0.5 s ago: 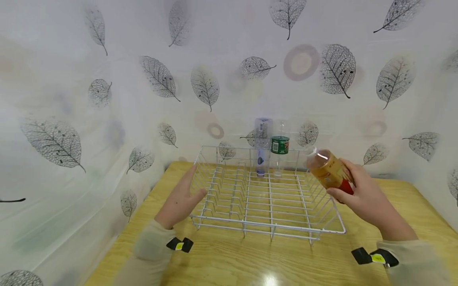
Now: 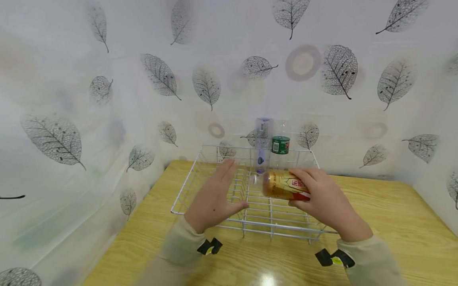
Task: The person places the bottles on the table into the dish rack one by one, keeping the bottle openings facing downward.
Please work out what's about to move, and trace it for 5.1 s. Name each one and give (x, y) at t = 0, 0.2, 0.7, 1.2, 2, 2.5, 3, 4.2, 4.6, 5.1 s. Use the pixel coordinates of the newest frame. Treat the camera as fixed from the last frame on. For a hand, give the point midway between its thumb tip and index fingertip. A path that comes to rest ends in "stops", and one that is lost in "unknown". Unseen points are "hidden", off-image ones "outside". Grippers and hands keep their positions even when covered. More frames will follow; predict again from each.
plastic bottle with red and gold label: (288, 185) (275, 190) (266, 194) (265, 194) (265, 182) (275, 184) (278, 183) (292, 179) (296, 178) (301, 176)
left hand: (244, 184) (258, 189) (259, 192) (260, 193) (260, 188) (271, 190) (274, 190) (191, 179) (185, 183) (186, 185)
right hand: (290, 188) (279, 190) (266, 194) (265, 193) (287, 168) (283, 170) (284, 169) (298, 163) (303, 163) (308, 160)

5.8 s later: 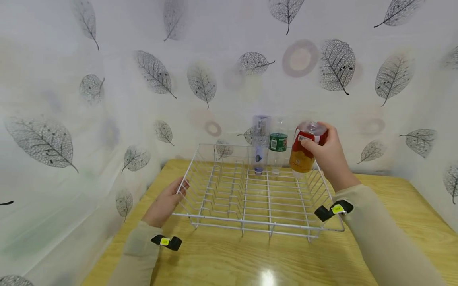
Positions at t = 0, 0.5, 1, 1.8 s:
plastic bottle with red and gold label: (306, 148) (302, 147) (297, 149) hidden
right hand: (312, 130) (305, 132) (302, 135) unknown

